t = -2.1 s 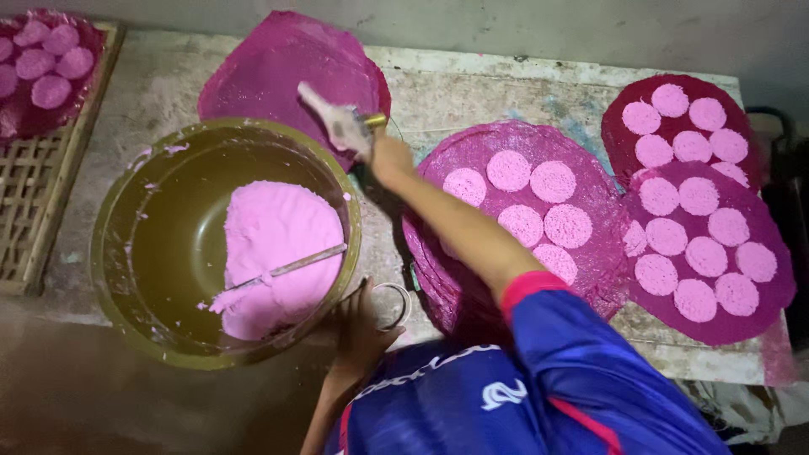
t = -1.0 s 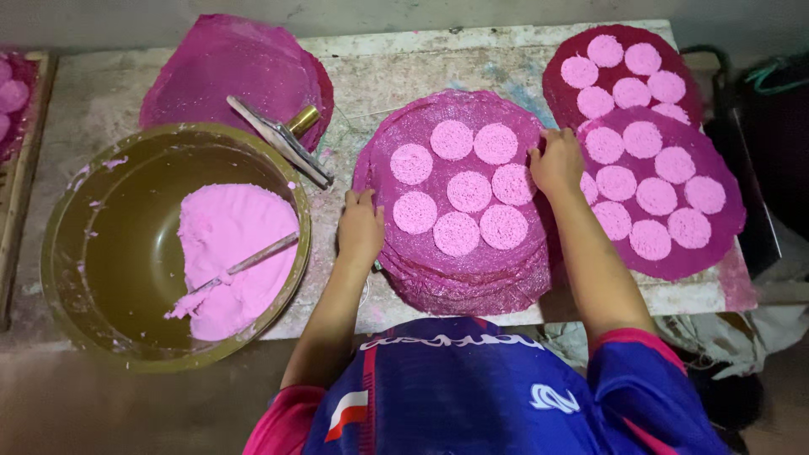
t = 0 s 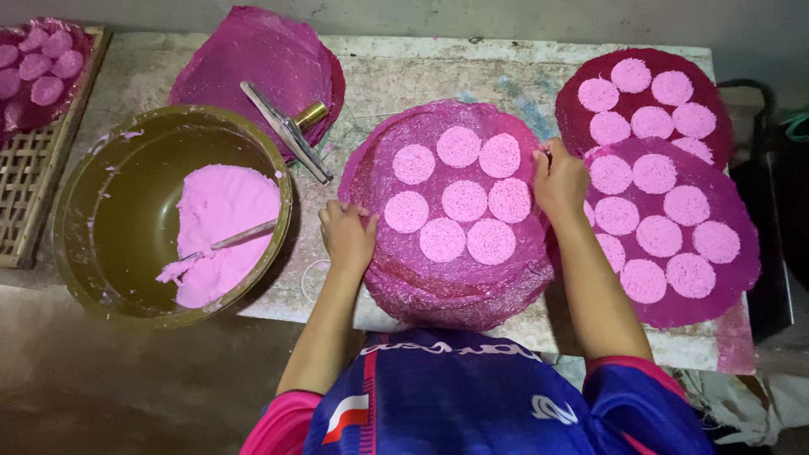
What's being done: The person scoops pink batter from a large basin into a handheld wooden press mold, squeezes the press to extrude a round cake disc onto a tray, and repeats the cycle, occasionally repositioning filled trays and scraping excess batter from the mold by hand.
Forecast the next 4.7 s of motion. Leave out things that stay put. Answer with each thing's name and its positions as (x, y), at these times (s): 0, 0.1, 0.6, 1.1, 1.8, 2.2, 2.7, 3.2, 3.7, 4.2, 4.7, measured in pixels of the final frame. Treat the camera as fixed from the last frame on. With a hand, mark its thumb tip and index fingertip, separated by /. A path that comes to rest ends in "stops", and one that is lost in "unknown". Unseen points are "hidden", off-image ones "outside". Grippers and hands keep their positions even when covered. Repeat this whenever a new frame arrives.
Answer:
handheld lever press with brass barrel: (289, 129) (289, 129) (289, 129) (289, 129) (289, 129) (294, 121) (349, 94) (268, 350) (208, 326) (194, 227) (136, 222)
magenta mesh sheet with eight pink discs: (453, 193) (451, 193) (527, 212) (653, 290) (597, 260) stops
thin white ring mold: (321, 281) (321, 281) (321, 281) (321, 281) (321, 281) (334, 283) (395, 230) stops
long flat batter spatula: (230, 241) (230, 241) (230, 241) (230, 241) (230, 241) (230, 241) (230, 241) (230, 241) (230, 241) (267, 235) (251, 210)
left hand: (376, 219)/(364, 215) (375, 215)/(364, 214) (435, 171)/(428, 169) (600, 213)/(596, 198) (332, 278)/(324, 272) (325, 279)/(318, 280) (366, 221)/(332, 186) (315, 352)/(323, 330) (219, 310)/(228, 296) (236, 259)/(235, 254) (160, 216)/(115, 198)
right hand: (536, 148)/(543, 147) (532, 148)/(538, 146) (634, 206)/(635, 202) (761, 349)/(769, 344) (376, 163)/(352, 130) (301, 143)/(320, 128) (400, 150)/(399, 128) (336, 342)/(329, 283) (302, 322)/(325, 291) (299, 224)/(287, 179) (284, 213)/(266, 201)

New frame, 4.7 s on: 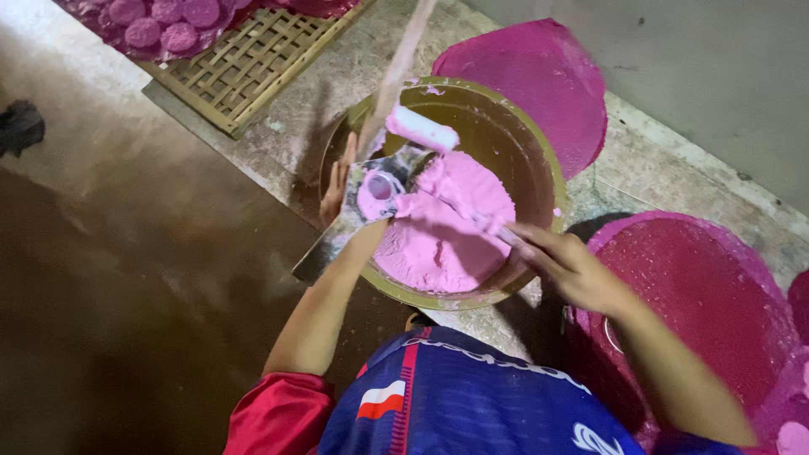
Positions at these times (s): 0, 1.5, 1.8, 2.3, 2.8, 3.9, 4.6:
handheld lever press with brass barrel: (382, 174) (389, 169) (382, 160) (384, 157) (375, 149) (367, 148) (417, 158)
long flat batter spatula: (487, 225) (471, 199) (436, 203) (460, 233) (450, 212) (491, 225) (512, 168)
left hand: (387, 174)/(372, 141) (405, 193)/(398, 175) (396, 192)/(392, 177) (397, 187)/(397, 177) (390, 178)/(384, 164) (376, 182)/(377, 175) (417, 207)/(425, 183)
right hand: (524, 249)/(506, 225) (485, 233)/(461, 186) (484, 272)/(466, 221) (480, 253)/(475, 266) (472, 245)/(476, 242) (507, 246)/(493, 245) (526, 204)/(522, 168)

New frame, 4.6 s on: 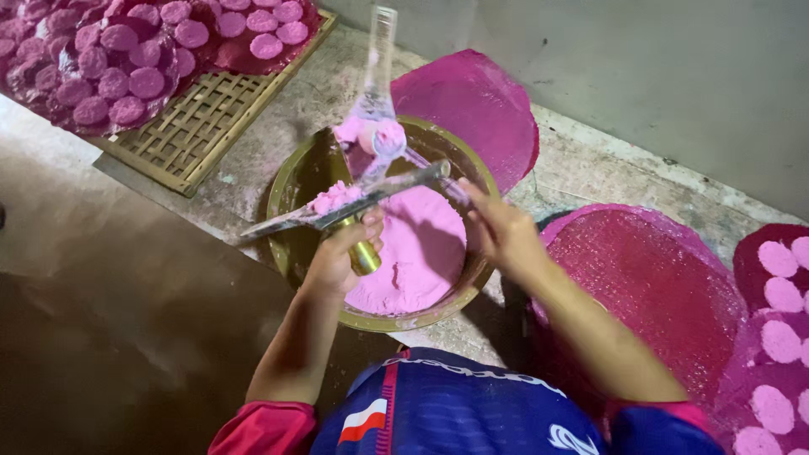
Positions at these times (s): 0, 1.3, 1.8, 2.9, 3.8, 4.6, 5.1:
handheld lever press with brass barrel: (358, 187) (376, 223) (401, 247) (389, 260) (329, 203) (350, 199) (367, 221)
long flat batter spatula: (445, 183) (483, 194) (481, 200) (465, 153) (404, 221) (408, 232) (393, 233)
left hand: (369, 233)/(374, 209) (360, 266)/(360, 232) (401, 298)/(413, 231) (382, 291)/(389, 254) (346, 218)/(311, 181) (365, 218)/(342, 183) (382, 230)/(356, 183)
right hand: (472, 215)/(461, 182) (524, 202)/(504, 188) (536, 179)/(521, 165) (521, 164)/(506, 139) (434, 250)/(419, 221) (431, 249)/(417, 222) (426, 243)/(414, 225)

